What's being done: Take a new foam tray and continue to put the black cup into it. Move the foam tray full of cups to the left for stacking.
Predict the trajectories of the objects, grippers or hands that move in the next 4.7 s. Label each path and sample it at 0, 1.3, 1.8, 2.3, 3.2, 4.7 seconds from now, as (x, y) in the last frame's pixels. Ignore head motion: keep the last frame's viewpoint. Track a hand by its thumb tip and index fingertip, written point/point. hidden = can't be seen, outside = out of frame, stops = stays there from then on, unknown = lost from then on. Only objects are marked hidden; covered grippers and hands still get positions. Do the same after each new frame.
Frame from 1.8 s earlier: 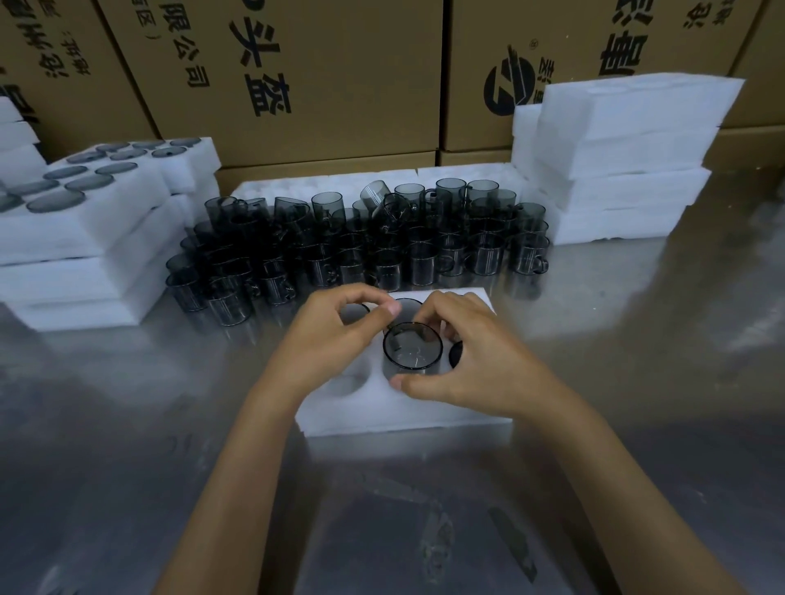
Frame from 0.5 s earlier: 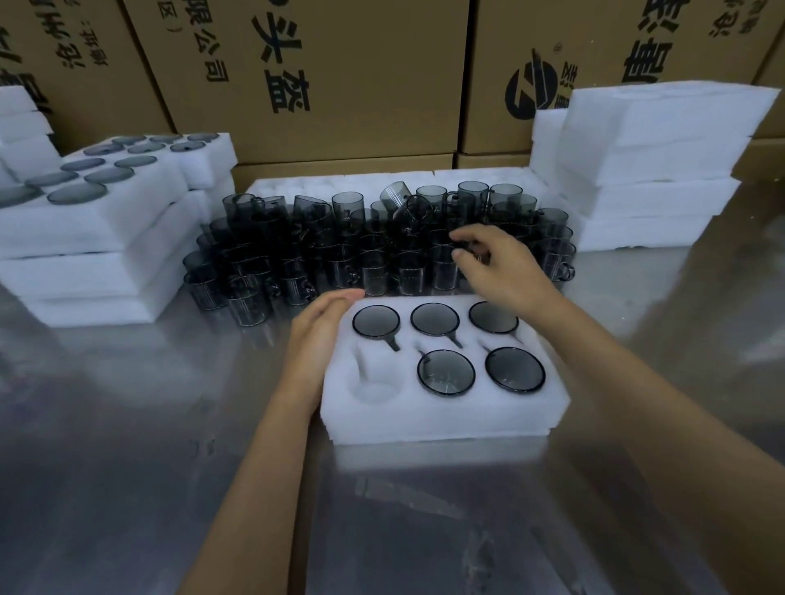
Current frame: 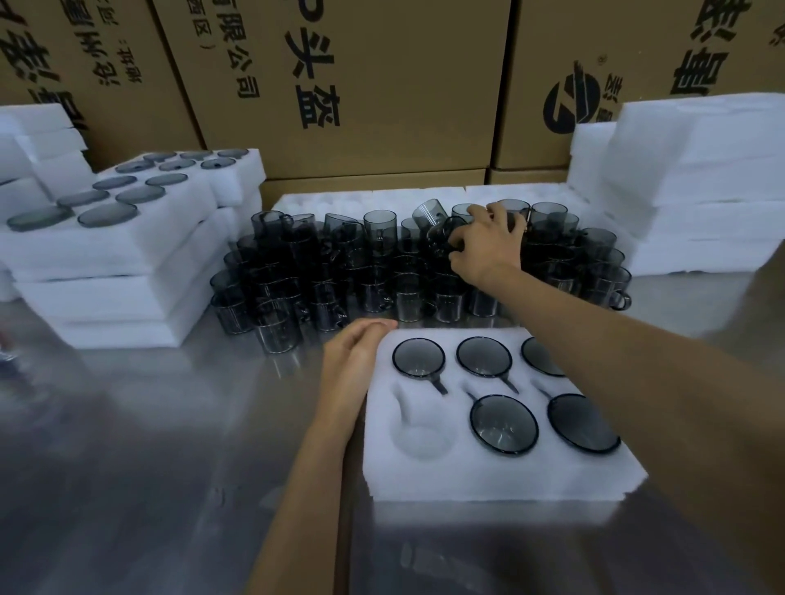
white foam tray: (491, 415) (491, 415) (491, 415) (491, 415) (491, 415) (191, 129)
black translucent cup: (469, 236) (514, 325) (482, 369) (430, 414) (417, 423) hidden
left hand: (388, 328)/(400, 327) (485, 351)/(499, 272) (440, 343)/(455, 329) (403, 364)/(418, 361) (420, 423)/(382, 324) (158, 91)/(98, 146)
right hand: (454, 254)/(449, 248) (507, 362)/(537, 275) (463, 409)/(503, 322) (411, 451)/(418, 360) (442, 425)/(426, 388) (559, 336)/(553, 333)

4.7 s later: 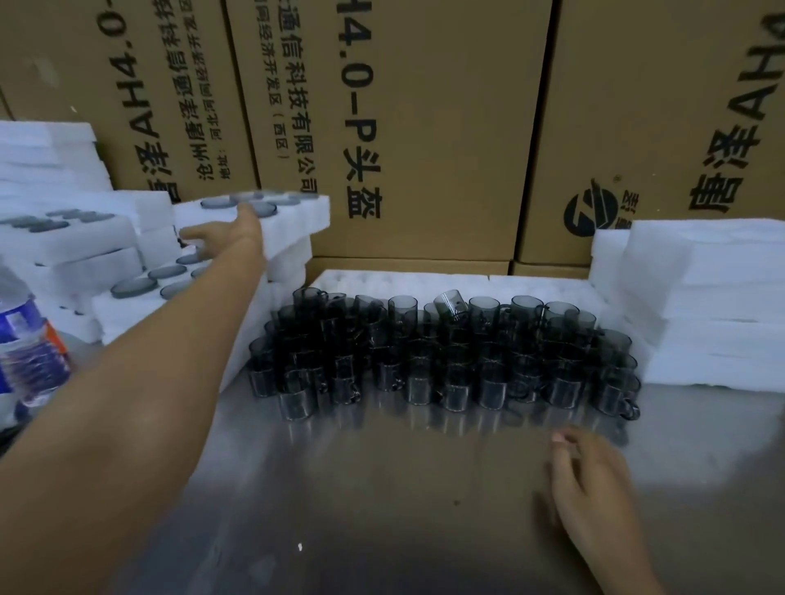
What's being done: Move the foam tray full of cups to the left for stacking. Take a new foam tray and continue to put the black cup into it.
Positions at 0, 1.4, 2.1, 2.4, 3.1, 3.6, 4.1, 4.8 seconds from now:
white foam tray: (258, 221) (230, 226) stops
white foam tray: (711, 252) (711, 252) (784, 246) outside (588, 485) outside stops
left hand: (238, 201)/(187, 236) (494, 286)/(486, 229) (701, 265)/(701, 250) (672, 248)/(675, 234) (459, 518)/(464, 483) (392, 390)/(390, 401) (363, 397)/(380, 404) (388, 383)/(398, 403)
right hand: (557, 441)/(553, 436) (552, 461)/(546, 449) (569, 454)/(567, 459) (571, 456)/(554, 445) (669, 431)/(654, 402) (608, 449)/(596, 453) (500, 368)/(492, 357) (399, 323)/(390, 326)

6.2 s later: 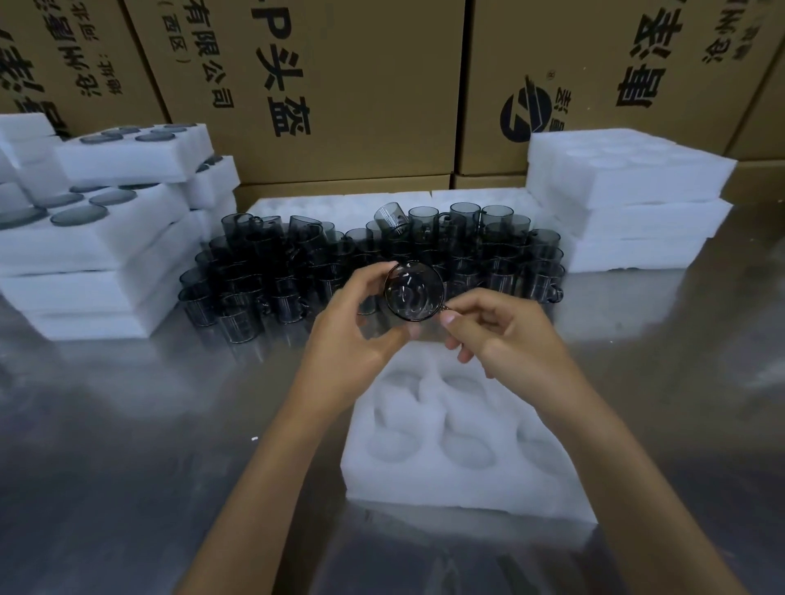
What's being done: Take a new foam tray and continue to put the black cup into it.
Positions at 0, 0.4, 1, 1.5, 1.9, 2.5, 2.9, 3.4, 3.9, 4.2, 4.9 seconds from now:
white foam tray: (460, 429) (460, 429) (460, 429) (460, 429) (440, 408) (426, 408) stops
black translucent cup: (413, 292) (407, 317) (388, 364) (392, 377) (368, 356) stops
black translucent cup: hidden hidden hidden hidden hidden (299, 254) (322, 237) (441, 283) (424, 299) (433, 332) (426, 344)
left hand: (419, 326)/(400, 267) (421, 359)/(397, 309) (400, 396)/(400, 345) (405, 390)/(402, 336) (364, 359)/(378, 326) (297, 261)/(287, 259) (308, 249)/(298, 248) (415, 328)/(411, 321) (420, 334)/(407, 266) (443, 367)/(425, 296) (427, 360)/(404, 299)
right hand: (444, 313)/(438, 321) (437, 336)/(431, 339) (413, 359)/(413, 338) (411, 383)/(406, 362) (382, 362)/(382, 345) (432, 323)/(422, 330) (433, 323)/(424, 328) (421, 319)/(450, 258) (414, 339)/(435, 263) (431, 359)/(428, 316) (438, 351)/(429, 309)

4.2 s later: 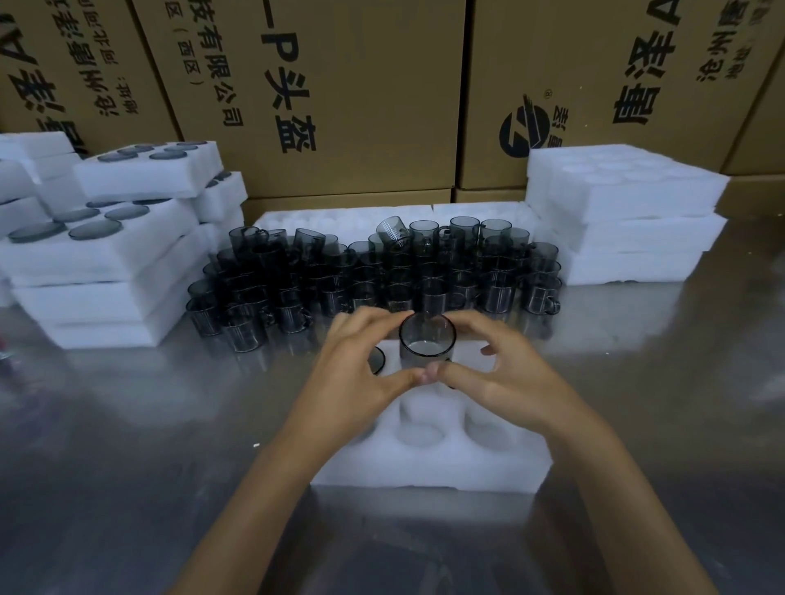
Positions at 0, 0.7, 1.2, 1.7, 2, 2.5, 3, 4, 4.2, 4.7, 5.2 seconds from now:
black translucent cup: (427, 342) (422, 354) (422, 364) (434, 362) stops
black translucent cup: hidden hidden hidden hidden (455, 243) (498, 279) (462, 315) (483, 352) (483, 358) (484, 359) (480, 364)
left hand: (437, 377)/(422, 308) (424, 370)/(402, 311) (415, 363)/(412, 335) (433, 249)/(433, 225) (459, 255)/(450, 247) (486, 306)/(486, 290) (450, 352)/(445, 284) (469, 369)/(472, 310) (476, 356)/(467, 311) (477, 354)/(466, 321) (480, 366)/(468, 339)
right hand: (427, 368)/(425, 327) (435, 361)/(426, 320) (439, 362)/(430, 340) (540, 308)/(503, 315) (540, 309)/(504, 315) (538, 292)/(526, 278) (504, 333)/(497, 331) (502, 357)/(494, 323) (499, 358)/(488, 326) (503, 366)/(492, 324) (500, 368)/(485, 341)

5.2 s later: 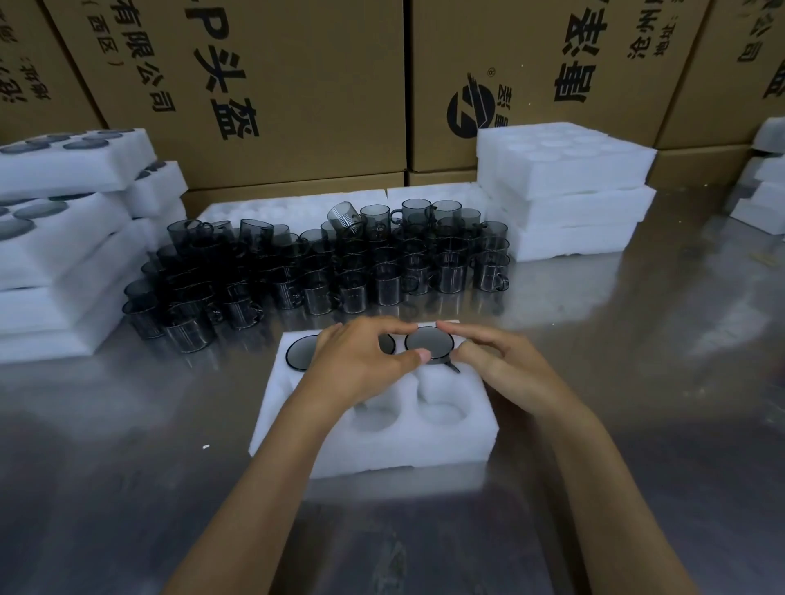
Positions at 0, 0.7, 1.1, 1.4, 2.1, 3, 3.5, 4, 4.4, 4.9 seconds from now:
black translucent cup: (375, 220) (375, 220) (379, 222) (399, 242) (438, 316) (444, 386) (444, 393) (441, 397) (437, 406) (437, 406)
left hand: (429, 346)/(418, 320) (365, 224)/(367, 196) (370, 230)/(373, 224) (383, 255)/(391, 246) (399, 327)/(415, 298) (420, 356)/(431, 349) (425, 365)/(418, 324) (423, 363)/(414, 329) (348, 222)/(328, 205) (355, 228)/(351, 221)
right hand: (449, 346)/(433, 321) (476, 297)/(456, 309) (470, 299)/(454, 310) (468, 293)/(467, 287) (414, 351)/(434, 289) (438, 410)/(440, 364) (445, 371)/(438, 336) (438, 369)/(439, 315) (470, 291)/(456, 312) (472, 292)/(457, 312)

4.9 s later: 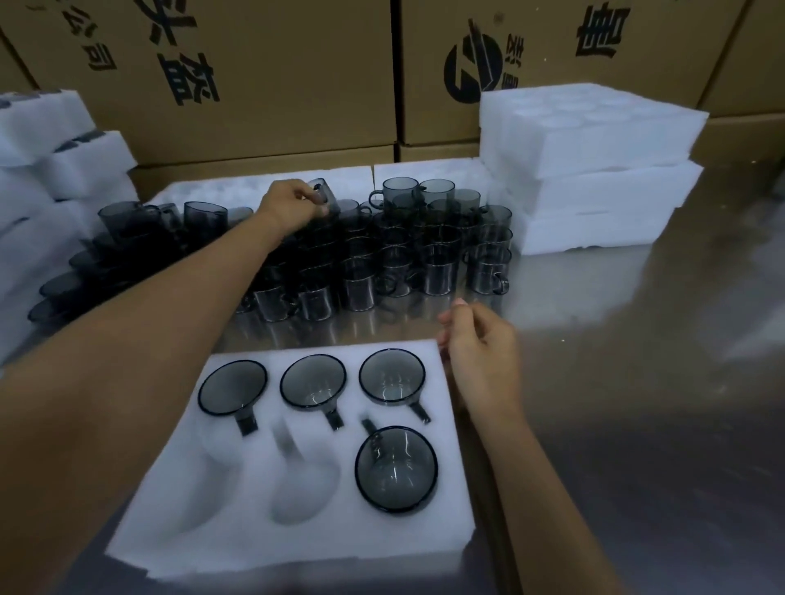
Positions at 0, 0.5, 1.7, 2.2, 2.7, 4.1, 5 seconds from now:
black translucent cup: (319, 200) (295, 266) (259, 478) (286, 478) (292, 478) stops
black translucent cup: hidden hidden hidden hidden hidden (211, 308) (250, 401)
left hand: (326, 213)/(321, 205) (351, 298)/(311, 223) (256, 370)/(266, 365) (280, 423)/(283, 360) (285, 431)/(290, 355) (267, 336)/(197, 239) (234, 373)/(233, 313)
right hand: (458, 300)/(439, 325) (458, 311)/(438, 311) (301, 411)/(299, 425) (301, 404)/(325, 403) (292, 418)/(309, 359) (347, 321)/(336, 308) (277, 376)/(258, 353)

